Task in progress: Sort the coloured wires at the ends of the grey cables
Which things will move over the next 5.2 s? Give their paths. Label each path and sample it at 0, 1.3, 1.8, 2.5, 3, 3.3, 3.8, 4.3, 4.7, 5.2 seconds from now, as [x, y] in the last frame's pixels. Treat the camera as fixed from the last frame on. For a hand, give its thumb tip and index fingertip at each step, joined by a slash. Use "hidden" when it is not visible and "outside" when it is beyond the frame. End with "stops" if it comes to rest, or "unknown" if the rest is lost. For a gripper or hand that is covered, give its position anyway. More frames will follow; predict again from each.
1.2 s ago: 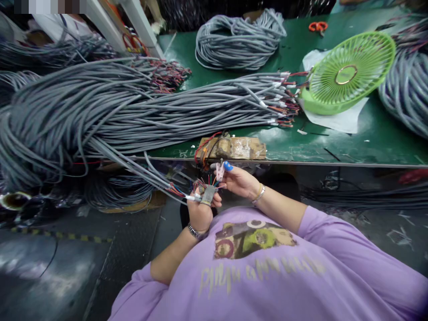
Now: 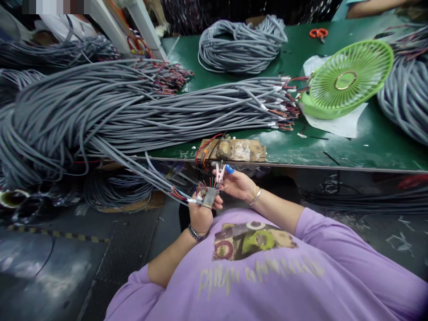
left hand: [212, 190]/[215, 193] [219, 197]/[220, 205] [213, 189]/[215, 193] [216, 190]/[217, 194] [215, 194]/[217, 198] [222, 197]/[222, 203] [215, 193]/[218, 200] [216, 194]/[220, 200] [223, 198]/[225, 207] [215, 195]/[218, 202]
right hand: [222, 166]/[217, 170] [220, 192]/[220, 191] [222, 165]/[218, 175] [223, 156]/[219, 169] [226, 174]/[221, 185] [218, 190]/[222, 190] [221, 196]/[221, 192] [224, 184]/[225, 183] [219, 194]/[222, 194] [216, 193]/[219, 191]

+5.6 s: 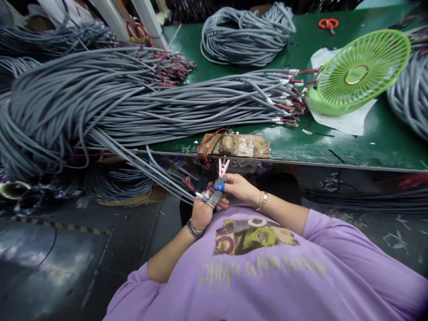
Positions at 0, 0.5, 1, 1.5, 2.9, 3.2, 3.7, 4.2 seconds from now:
bunch of grey cables with coloured wire ends: [190, 196] [185, 198] [192, 190] [191, 193] [190, 193] [189, 194] [195, 201] [195, 205]
left hand: [221, 191]/[223, 200] [212, 191]/[216, 194] [221, 185]/[224, 189] [219, 189]/[222, 192] [221, 187]/[222, 188] [216, 188]/[223, 192] [230, 194]/[230, 194] [230, 202]/[227, 198]
right hand: [215, 187]/[219, 188] [224, 178]/[228, 182] [227, 153]/[219, 167] [230, 153]/[219, 168] unknown

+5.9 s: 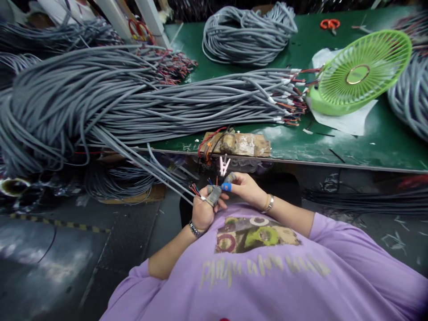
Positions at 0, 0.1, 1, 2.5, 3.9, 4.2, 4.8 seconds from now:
right hand: [222, 188]/[227, 186] [222, 188]/[227, 187] [218, 188]/[221, 187] [221, 185]/[226, 186] [227, 154]/[220, 169] [226, 152]/[220, 165] [226, 157]/[221, 168]

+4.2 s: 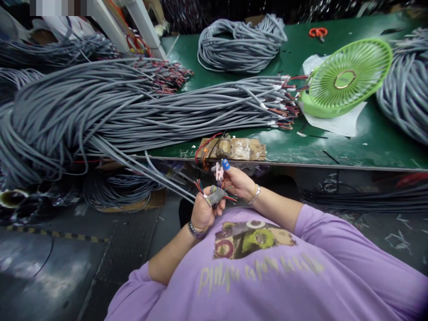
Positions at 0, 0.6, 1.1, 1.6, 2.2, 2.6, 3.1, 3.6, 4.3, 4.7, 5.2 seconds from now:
left hand: [222, 190]/[223, 197] [221, 193]/[221, 200] [220, 189]/[220, 197] [220, 190]/[220, 198] [219, 190]/[219, 197] [219, 188]/[220, 196] [218, 191]/[220, 200] [216, 189]/[218, 193] [217, 189]/[219, 195] [217, 190]/[219, 196] [213, 193]/[215, 196]

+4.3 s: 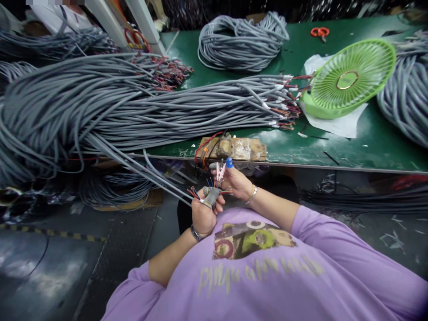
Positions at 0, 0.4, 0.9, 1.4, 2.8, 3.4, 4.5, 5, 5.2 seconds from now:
bunch of grey cables with coloured wire ends: [189, 200] [189, 202] [185, 199] [184, 197] [188, 199] [188, 201] [195, 212] [190, 205] [192, 205]
left hand: [217, 189]/[218, 195] [217, 190]/[219, 196] [213, 193]/[214, 197] [213, 193]/[211, 191] [214, 189]/[216, 195] [216, 189]/[216, 195] [233, 203]/[229, 212] [219, 191]/[219, 196] [223, 194]/[224, 202]
right hand: [225, 155]/[215, 169] [225, 155]/[216, 168] [228, 155]/[216, 169] [222, 160]/[216, 169] [224, 160]/[217, 170] [224, 158]/[216, 167] [218, 195]/[220, 195] [227, 196]/[227, 193] [225, 192]/[227, 193]

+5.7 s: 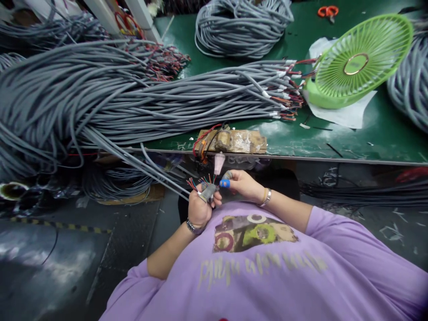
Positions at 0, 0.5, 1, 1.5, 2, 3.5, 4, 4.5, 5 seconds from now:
right hand: [220, 183]/[225, 184] [211, 183]/[218, 184] [213, 183]/[217, 185] [210, 184]/[213, 184] [211, 181]/[216, 183] [222, 154]/[216, 167] stops

